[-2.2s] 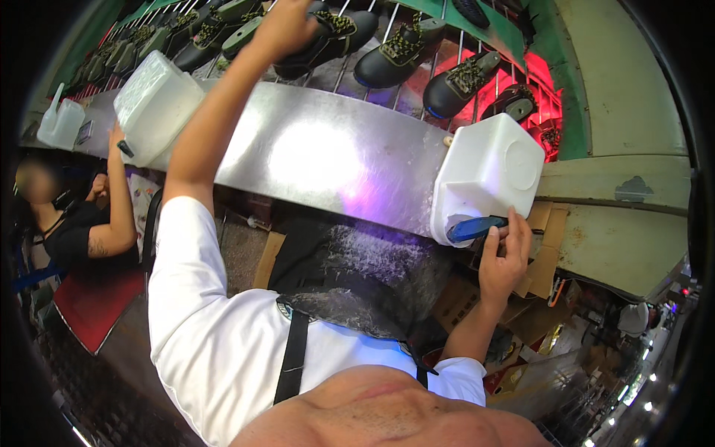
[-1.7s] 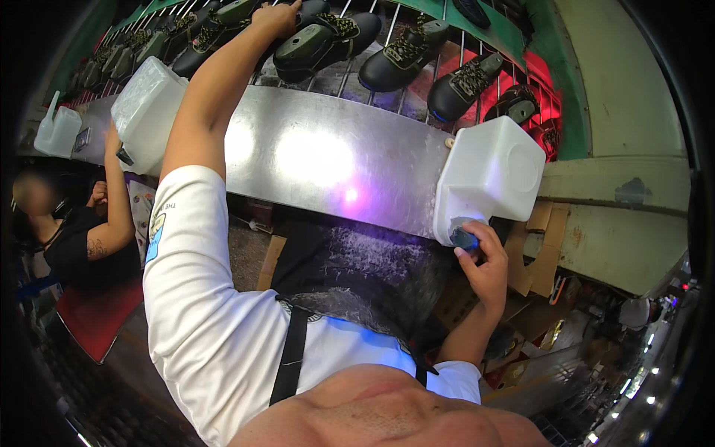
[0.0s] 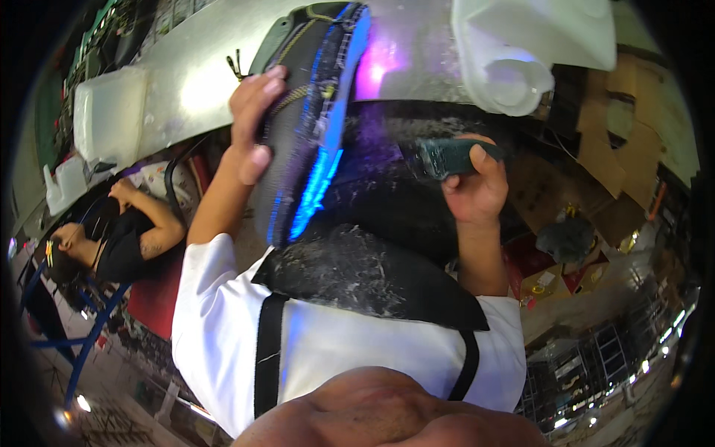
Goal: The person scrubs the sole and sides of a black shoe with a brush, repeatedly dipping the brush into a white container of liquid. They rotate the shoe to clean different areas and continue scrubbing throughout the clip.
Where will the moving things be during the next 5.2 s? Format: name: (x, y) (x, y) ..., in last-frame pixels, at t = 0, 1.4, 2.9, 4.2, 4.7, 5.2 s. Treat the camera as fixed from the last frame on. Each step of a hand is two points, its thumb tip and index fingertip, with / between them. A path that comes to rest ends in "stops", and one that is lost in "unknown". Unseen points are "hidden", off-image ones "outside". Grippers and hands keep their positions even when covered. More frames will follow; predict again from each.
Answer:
teal scrubbing brush: (449, 156) (418, 103) (420, 154) (468, 197) (499, 186) (533, 233)
black shoe with yellow stitching: (307, 117) (307, 123) (312, 132) (335, 116) (352, 117) (370, 103)
left hand: (259, 150)/(278, 83) (301, 156)/(285, 162) (304, 148)/(302, 168) (331, 94)/(321, 53) (344, 104)/(346, 46) (334, 97)/(373, 23)
right hand: (477, 150)/(463, 138) (406, 115)/(413, 88) (419, 165)/(417, 144) (490, 222)/(488, 183) (503, 217)/(496, 149) (515, 261)/(533, 200)

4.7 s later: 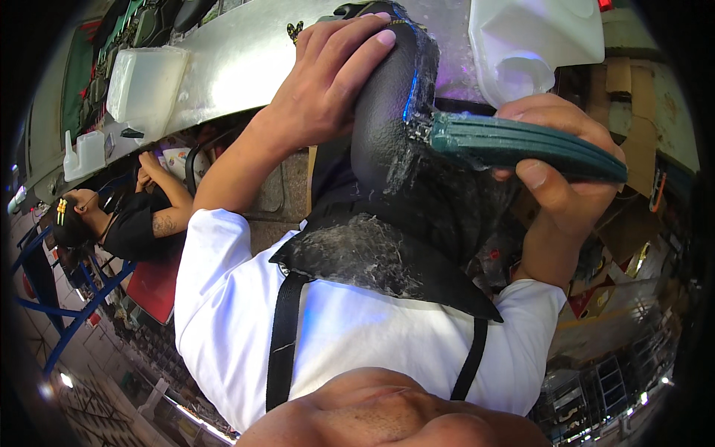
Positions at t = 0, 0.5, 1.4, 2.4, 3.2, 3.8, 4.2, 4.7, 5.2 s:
teal scrubbing brush: (520, 145) (552, 179) (610, 193) (538, 64) (575, 37) (540, 68) (499, 72) (455, 77) (552, 108)
black shoe with yellow stitching: (391, 98) (407, 88) (429, 59) (409, 15) (390, 37) (356, 55) (347, 58) (342, 58) (308, 16)
left hand: (382, 92)/(396, 33) (374, 85)/(419, 18) (396, 116)/outside (374, 104)/outside (360, 63)/outside (356, 40)/outside (368, 36)/outside (358, 32)/outside (333, 97)/(307, 17)
right hand: (525, 171)/(516, 116) (539, 208)/(549, 149) (617, 206)/(609, 157) (528, 94)/(540, 40) (561, 28)/outside (521, 58)/(524, 31) (484, 60)/(484, 38) (456, 84)/(446, 50) (548, 107)/(557, 101)

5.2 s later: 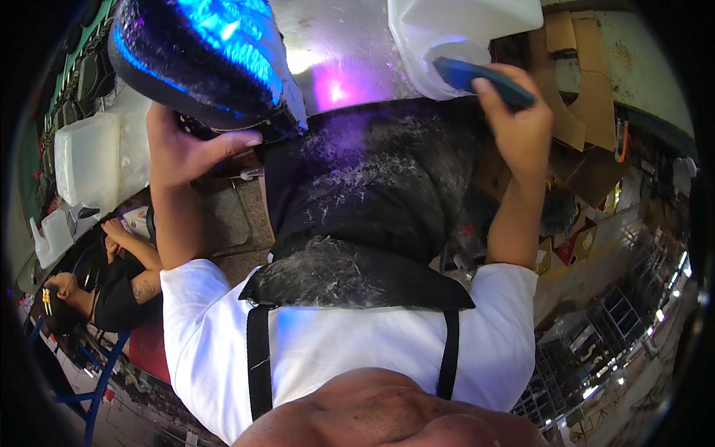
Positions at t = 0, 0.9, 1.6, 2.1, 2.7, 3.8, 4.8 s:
teal scrubbing brush: (483, 80) (433, 117) (458, 104) (476, 116) (439, 159) (487, 212) (640, 174)
black shoe with yellow stitching: (207, 65) (285, 122) (288, 137) (295, 143) (285, 147) (294, 129) (291, 78)
left hand: (252, 139)/(207, 66) (230, 109)/(237, 15) (249, 132)/(264, 8) (272, 137)/(274, 10) (260, 113)/outside (250, 44)/outside (254, 90)/(320, 99)
right hand: (477, 81)/(486, 71) (467, 108)/(440, 96) (446, 122)/(462, 68) (459, 128)/(468, 79) (432, 177)/(426, 130) (470, 221)/(460, 172) (628, 241)/(602, 170)

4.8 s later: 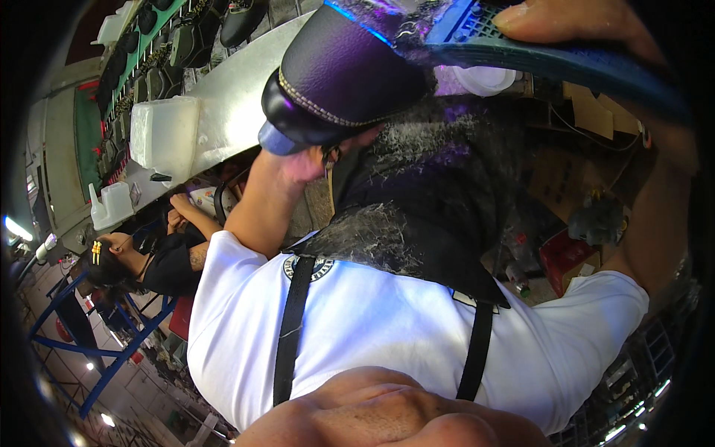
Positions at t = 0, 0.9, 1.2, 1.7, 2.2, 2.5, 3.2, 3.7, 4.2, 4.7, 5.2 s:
teal scrubbing brush: (536, 54) (513, 99) (510, 102) (513, 117) (575, 79) (562, 95) (526, 86) (520, 95) (517, 92) (517, 74) (491, 82)
black shoe with yellow stitching: (346, 76) (353, 124) (354, 123) (360, 128) (302, 130) (274, 77) outside outside stops
left hand: (317, 82)/(368, 89) (377, 137)/(402, 171) (380, 144)/(400, 176) (375, 153)/(399, 181) (271, 135)/(281, 88) (271, 121)/(258, 77) outside outside outside outside (381, 277)/(412, 307)
right hand: (554, 102)/(510, 64) (520, 107)/(503, 98) (518, 117)/(501, 106) (527, 132)/(507, 129) (576, 99)/(584, 69) (559, 111)/(568, 81) (524, 95)/(528, 71) (516, 106)/(522, 84) (514, 101)/(518, 78) (522, 70)/(519, 58) (482, 85)/(488, 68)

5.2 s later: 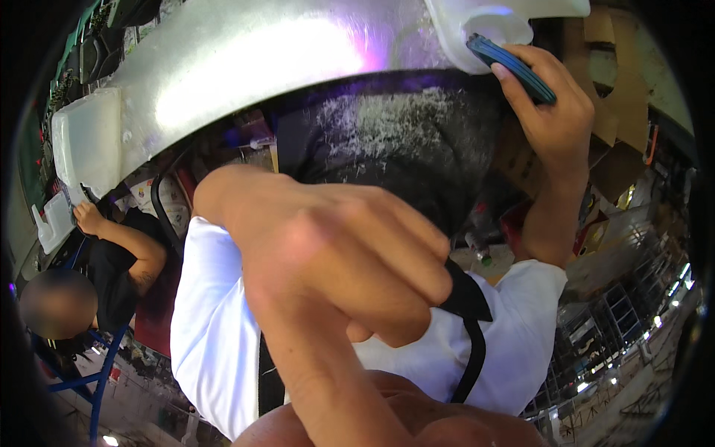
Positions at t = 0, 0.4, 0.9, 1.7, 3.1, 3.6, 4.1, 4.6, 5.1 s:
teal scrubbing brush: (512, 68) (542, 70) (539, 103) (457, 83) (445, 70) (574, 86) hidden hidden hidden
black shoe with yellow stitching: hidden hidden hidden hidden hidden hidden (74, 63) (79, 51) (84, 41)
left hand: (367, 322)/(411, 366) (370, 311)/(413, 355) (331, 181)/(371, 165) outside outside outside unknown
right hand: (499, 69)/(511, 49) (541, 59)/(537, 50) (522, 99)/(532, 84) (447, 78)/(466, 72) (440, 53)/(447, 54) (596, 68)/(581, 58) unknown

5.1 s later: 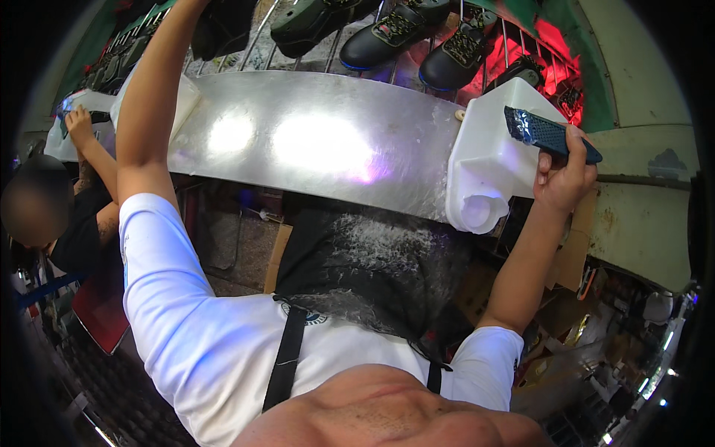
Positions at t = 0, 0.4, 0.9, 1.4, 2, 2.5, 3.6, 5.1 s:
teal scrubbing brush: (550, 135) (552, 126) (556, 126) (551, 163) (493, 218) (502, 226) (404, 189) (425, 196)
black shoe with yellow stitching: (223, 25) (338, 128) (365, 147) (367, 139) (323, 101) (285, 95) (322, 216) (326, 211)
left hand: outside (379, 84)/outside (376, 162)/(363, 7) (339, 153)/(360, 77) (336, 164)/(335, 109) (304, 158)/(309, 119) (317, 207)/(322, 205) (321, 210)/(326, 212)
right hand: (576, 128)/(561, 127) (575, 119)/(566, 125) (580, 122)/(570, 122) (577, 165)/(562, 154) (489, 222)/(494, 210) (501, 220)/(503, 213) (426, 216)/(405, 200) (416, 193)/(422, 182)

